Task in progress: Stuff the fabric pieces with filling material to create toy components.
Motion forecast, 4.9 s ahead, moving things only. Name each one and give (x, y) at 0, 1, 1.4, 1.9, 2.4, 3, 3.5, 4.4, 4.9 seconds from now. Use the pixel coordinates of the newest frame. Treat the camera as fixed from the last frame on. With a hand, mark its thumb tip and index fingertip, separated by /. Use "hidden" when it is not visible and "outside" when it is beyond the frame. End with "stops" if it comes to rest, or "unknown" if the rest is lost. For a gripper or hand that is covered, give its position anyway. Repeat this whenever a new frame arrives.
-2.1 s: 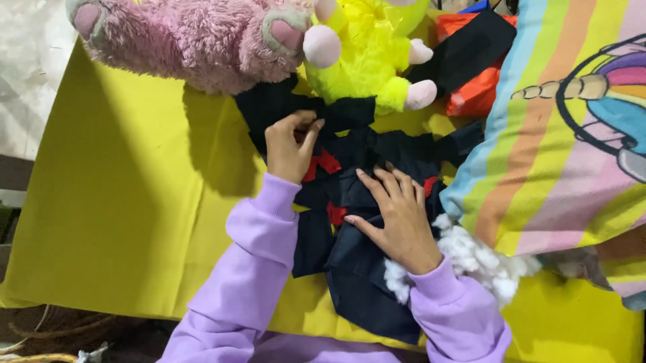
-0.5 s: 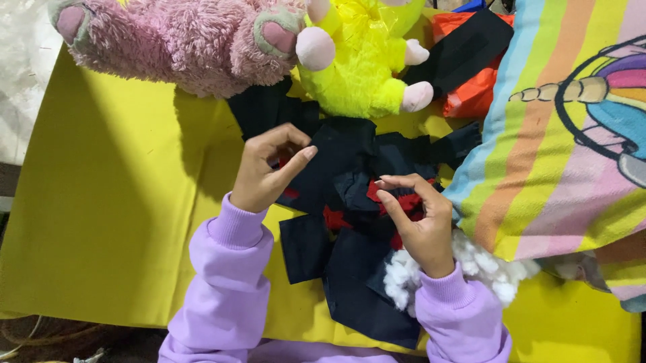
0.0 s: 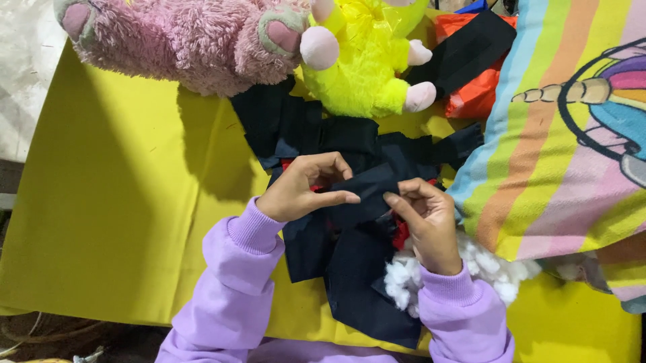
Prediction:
dark navy fabric pouch: (365, 192) (392, 201) (384, 169) (389, 172) (379, 186) (405, 202) (404, 202) (413, 226) (397, 231)
dark navy fabric pouch: (349, 135) (349, 135) (349, 135) (349, 135) (349, 135) (349, 135) (352, 135) (386, 160) (393, 175)
left hand: (356, 196)/(353, 184) (377, 211)/(378, 203) (371, 188)/(370, 186) (348, 162)/(348, 162) (379, 215)/(368, 184) (349, 162)/(341, 160) (341, 152)/(343, 117) (370, 159)/(383, 151) (380, 176)/(391, 154)
right hand: (386, 197)/(388, 192) (401, 191)/(406, 199) (386, 195)/(405, 162) (412, 183)/(435, 165) (381, 207)/(388, 191) (423, 198)/(422, 198) (419, 199)/(419, 199) (409, 183)/(403, 176) (390, 192)/(418, 154)

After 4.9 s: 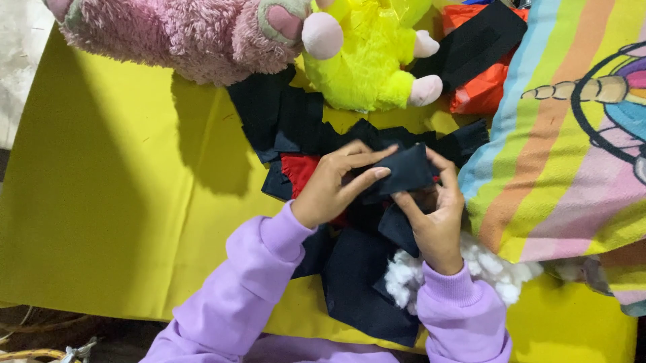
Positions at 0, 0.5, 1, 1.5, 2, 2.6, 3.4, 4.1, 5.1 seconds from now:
dark navy fabric pouch: (400, 228) (409, 224) (410, 223) (402, 224) (404, 227) (398, 226) (395, 228) (397, 221) (416, 226)
dark navy fabric pouch: (399, 171) (416, 163) (424, 164) (418, 167) (402, 164) (381, 182) (374, 181) (372, 173) (379, 178)
left hand: (384, 171)/(396, 149) (394, 183)/(390, 182) (396, 181)/(392, 162) (389, 171)/(382, 167) (381, 170)/(376, 166) (364, 195)/(361, 186) (356, 204)/(360, 196) (354, 175)/(353, 167) (380, 197)/(373, 143)
right hand: (393, 188)/(422, 150) (414, 181)/(441, 156) (413, 184)/(435, 167) (405, 180)/(427, 165) (397, 186)/(415, 144) (373, 202)/(386, 160) (381, 205)/(381, 194) (389, 180)/(394, 177) (415, 179)/(410, 175)

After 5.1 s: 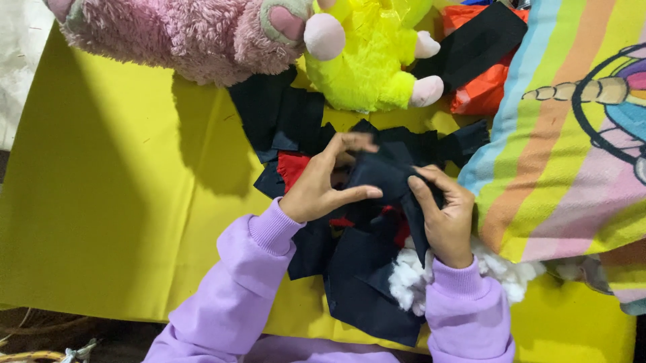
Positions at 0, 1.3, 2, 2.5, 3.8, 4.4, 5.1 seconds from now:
dark navy fabric pouch: (415, 224) (393, 233) (408, 229) (406, 227) (397, 202) (379, 192) (384, 179)
dark navy fabric pouch: (378, 176) (376, 181) (378, 177) (380, 170) (355, 122) stops
left hand: (379, 195)/(372, 141) (374, 188)/(367, 190) (365, 186)/(365, 140) (366, 172)/(368, 160) (379, 203)/(379, 192) (367, 183)/(357, 178) (347, 169)/(347, 173)
right hand: (414, 177)/(409, 174) (378, 193)/(380, 193) (376, 200)/(390, 155) (389, 185)/(394, 168) (395, 182)/(414, 161) (396, 192)/(404, 175) (413, 177)/(435, 158)

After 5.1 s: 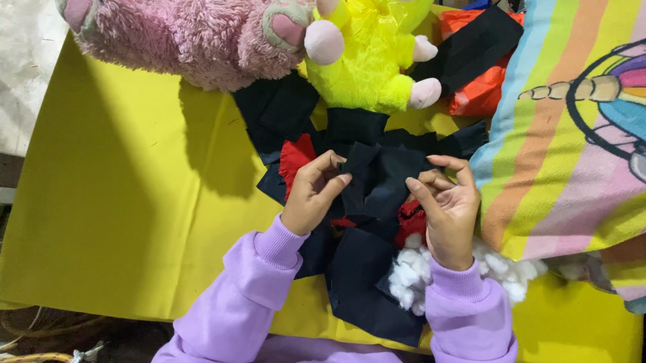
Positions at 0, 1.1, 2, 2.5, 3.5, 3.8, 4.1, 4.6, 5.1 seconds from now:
dark navy fabric pouch: (384, 182) (390, 197) (362, 187) (362, 183) (346, 181) (354, 193) (360, 199) (365, 197) (371, 190)
tuft of white stuffing: hidden hidden (408, 262) (398, 202) (385, 194) (388, 187) (385, 186) (381, 190) (384, 185)
left hand: (346, 172)/(346, 176) (367, 195)/(357, 168) (340, 158)/(337, 159) (334, 157)/(338, 160) (324, 151)/(324, 163) (338, 161)/(337, 169) (351, 168)/(351, 174) (361, 190)/(366, 176) (366, 185)/(361, 195)
right hand: (412, 180)/(433, 161) (417, 178)/(434, 182) (396, 267)/(399, 262) (414, 192)/(416, 184) (393, 192)/(391, 184) (401, 189)/(390, 187) (372, 195)/(372, 184) (385, 188)/(385, 191) (382, 185)/(378, 190)

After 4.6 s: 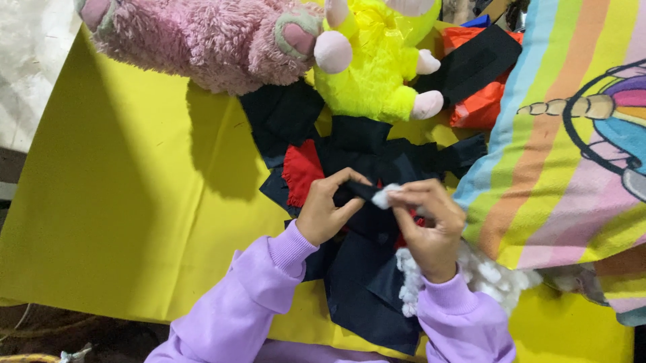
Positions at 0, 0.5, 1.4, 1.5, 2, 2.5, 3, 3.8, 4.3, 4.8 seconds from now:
tuft of white stuffing: (386, 197) (389, 192) (385, 201) (385, 201) (383, 213) (382, 207) (383, 204) (398, 193) stops
left hand: (365, 197)/(371, 183) (371, 192)/(366, 202) (366, 192)/(372, 188) (368, 192)/(375, 189) (368, 189)/(374, 189) (368, 190)/(375, 180) (365, 202)/(382, 161) (365, 192)/(376, 175) (368, 192)/(380, 174) (380, 206)/(385, 180)
right hand: (390, 196)/(390, 198) (387, 192)/(383, 197) (375, 200)/(376, 194) (375, 202)/(383, 199) (369, 216)/(365, 205) (378, 207)/(376, 198) (368, 213)/(377, 199) (409, 184)/(404, 178) (386, 197)/(381, 187) (386, 196)/(408, 189)

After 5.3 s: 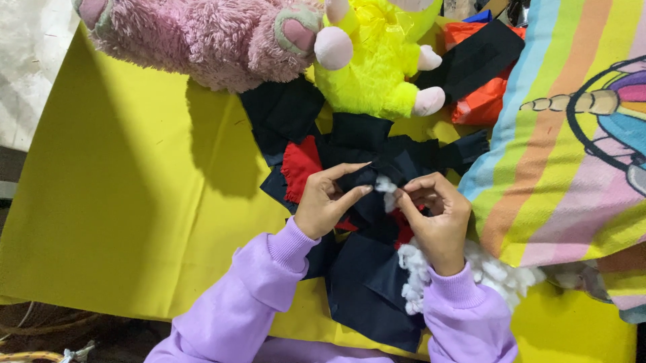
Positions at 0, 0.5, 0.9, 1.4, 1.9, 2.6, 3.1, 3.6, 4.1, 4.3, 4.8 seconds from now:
clump of white stuffing: hidden hidden hidden hidden hidden hidden (413, 279) (413, 279) (420, 282) (420, 281) (400, 223)
left hand: (370, 188)/(371, 165) (380, 197)/(384, 175) (383, 196)/(393, 173) (378, 196)/(394, 172) (375, 192)/(390, 167) (375, 189)/(373, 164) (370, 189)/(374, 154) (377, 193)/(383, 176) (356, 173)/(358, 156) (357, 174)/(359, 155) (361, 175)/(361, 162)
right hand: (397, 192)/(408, 190) (396, 188)/(401, 181) (402, 190)/(400, 185) (397, 195)/(396, 185) (390, 209)/(403, 174) (393, 201)/(401, 172) (384, 218)/(377, 183) (397, 212)/(388, 190) (409, 262)/(409, 245) (413, 254)/(408, 251) (402, 212)/(397, 199)

